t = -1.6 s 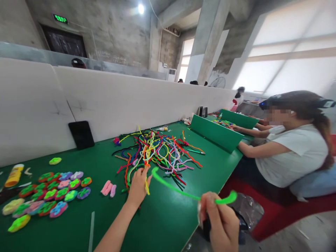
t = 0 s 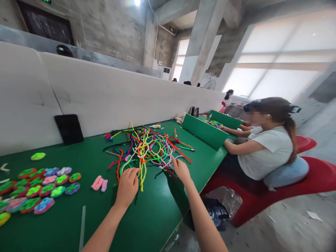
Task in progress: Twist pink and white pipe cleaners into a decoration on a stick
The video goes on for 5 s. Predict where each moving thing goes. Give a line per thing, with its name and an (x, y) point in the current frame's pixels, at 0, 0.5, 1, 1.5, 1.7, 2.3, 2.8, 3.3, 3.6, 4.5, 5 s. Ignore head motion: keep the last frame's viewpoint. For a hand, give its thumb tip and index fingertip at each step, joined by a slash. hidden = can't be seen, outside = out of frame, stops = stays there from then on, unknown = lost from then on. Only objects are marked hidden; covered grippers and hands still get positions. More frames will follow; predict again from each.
white pipe cleaner: hidden hidden (166, 155) (166, 144) (163, 137) (111, 157) (82, 208) (70, 241) (66, 247) outside outside
left hand: (136, 175)/(142, 170) (135, 176)/(140, 171) (135, 176)/(140, 171) (134, 176)/(140, 172) (133, 177)/(140, 172) (117, 158)/(121, 152) (61, 183)/(70, 176) (47, 190)/(58, 189) (36, 193)/(47, 191) (41, 192)/(44, 202) (82, 200)/(88, 211)
right hand: (173, 159)/(173, 167) (169, 157)/(172, 160) (164, 159)/(164, 157) (167, 146)/(167, 149) (165, 143)/(163, 148) (129, 179)/(127, 187) (105, 222)/(106, 230) outside outside outside (100, 182)/(105, 176)

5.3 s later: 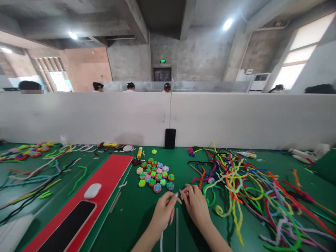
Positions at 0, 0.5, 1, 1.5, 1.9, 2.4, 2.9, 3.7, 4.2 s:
white pipe cleaner: (162, 239) (160, 236) (164, 241) (164, 241) (162, 245) (163, 247) (159, 250) (161, 238) (156, 237)
lilac-pink pipe cleaner coil: (190, 195) (190, 195) (192, 190) (186, 187) (182, 194) (182, 196) (177, 202) (186, 192) (182, 198)
left hand: (177, 193)/(178, 201) (168, 186)/(169, 192) (169, 187)/(168, 188) (173, 190)/(172, 194) (174, 192)/(173, 187) (176, 194)/(174, 187) (171, 189)/(173, 187) (175, 195)/(177, 189) (175, 195)/(178, 188)
right hand: (184, 192)/(186, 187) (192, 185)/(193, 185) (190, 193)/(189, 186) (191, 185)/(187, 187) (184, 189)/(183, 197) (179, 194)/(179, 197) (173, 204)/(172, 203) (184, 190)/(182, 190) (179, 199)/(175, 195)

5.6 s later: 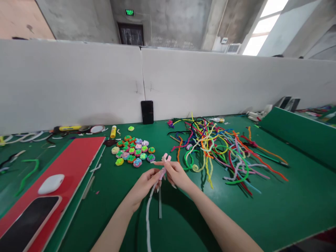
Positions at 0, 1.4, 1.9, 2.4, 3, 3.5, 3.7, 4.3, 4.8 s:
white pipe cleaner: (148, 211) (181, 146) (187, 145) (188, 201) (186, 208) (189, 205) (189, 205) (192, 205) (192, 203)
pink pipe cleaner coil: (169, 159) (169, 159) (167, 156) (152, 161) (155, 163) (163, 166) (161, 167) stops
left hand: (163, 171)/(164, 178) (168, 163)/(166, 157) (171, 158)/(166, 158) (152, 159)/(158, 156) (155, 159)/(158, 162) (165, 167)/(168, 164) (166, 168)/(167, 168) (160, 163)/(162, 159) (162, 166)/(162, 169)
right hand: (165, 160)/(154, 165) (180, 148)/(174, 156) (186, 146)/(179, 153) (166, 162)/(163, 172) (164, 177)/(165, 192) (167, 173)/(167, 188) (166, 174)/(167, 189) (166, 174)/(163, 183) (168, 172)/(165, 182)

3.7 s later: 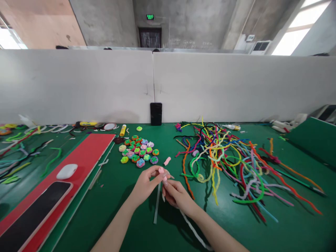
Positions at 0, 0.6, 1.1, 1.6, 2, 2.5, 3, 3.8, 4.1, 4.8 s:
white pipe cleaner: (185, 217) (188, 217) (189, 216) (188, 214) (188, 214) (187, 213) (183, 210) (183, 221) (184, 214) (156, 172)
pink pipe cleaner coil: (162, 171) (160, 171) (161, 172) (162, 173) (162, 170) (163, 171) (162, 172) (168, 174) (166, 174) (163, 181)
left hand: (166, 174)/(167, 173) (160, 167)/(163, 163) (162, 170)/(162, 173) (160, 170)/(165, 174) (162, 171)/(165, 171) (164, 171)/(166, 173) (159, 166)/(164, 166) (167, 172)/(168, 172) (162, 169)/(164, 169) (133, 155)/(134, 154)
right hand: (165, 179)/(165, 194) (165, 179)/(161, 187) (167, 177)/(164, 187) (169, 176)/(164, 184) (169, 174)/(165, 183) (170, 174)/(164, 182) (170, 175)/(164, 185) (169, 175)/(168, 185) (168, 176)/(168, 187) (167, 179)/(166, 192)

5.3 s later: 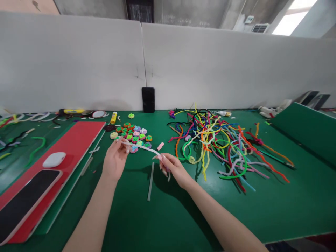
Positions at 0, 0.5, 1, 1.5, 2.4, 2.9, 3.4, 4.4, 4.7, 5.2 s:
white pipe cleaner: (149, 149) (147, 162) (157, 160) (163, 162) (182, 183) (184, 187) (181, 186) (180, 190) (179, 191) (179, 189)
lilac-pink pipe cleaner coil: (162, 160) (167, 156) (173, 152) (179, 147) (179, 154) (174, 159) (171, 158) (169, 160) (168, 160) hidden
pink pipe cleaner coil: (160, 157) (159, 162) (164, 158) (169, 155) (177, 150) (170, 153) (169, 153) (167, 156) (166, 157) hidden
pink pipe cleaner coil: (160, 146) (160, 146) (160, 146) (160, 146) (160, 146) (158, 144) (156, 147) (152, 152) (155, 152) (150, 147)
left hand: (122, 141)/(125, 142) (121, 140)/(123, 142) (156, 164)/(155, 167) (162, 165)/(162, 171) (153, 153)/(152, 154) (160, 146)/(161, 142) (155, 146)/(159, 144) (151, 145)/(149, 148) (161, 149)/(161, 152) (155, 145)/(154, 150)
right hand: (163, 156)/(156, 160) (160, 164)/(155, 160) (167, 160)/(159, 154) (177, 148)/(169, 142) (179, 146)/(173, 148) (174, 147)/(169, 159) (170, 153)/(165, 158) (167, 156)/(166, 167) (167, 157)/(165, 169) (165, 157)/(168, 168)

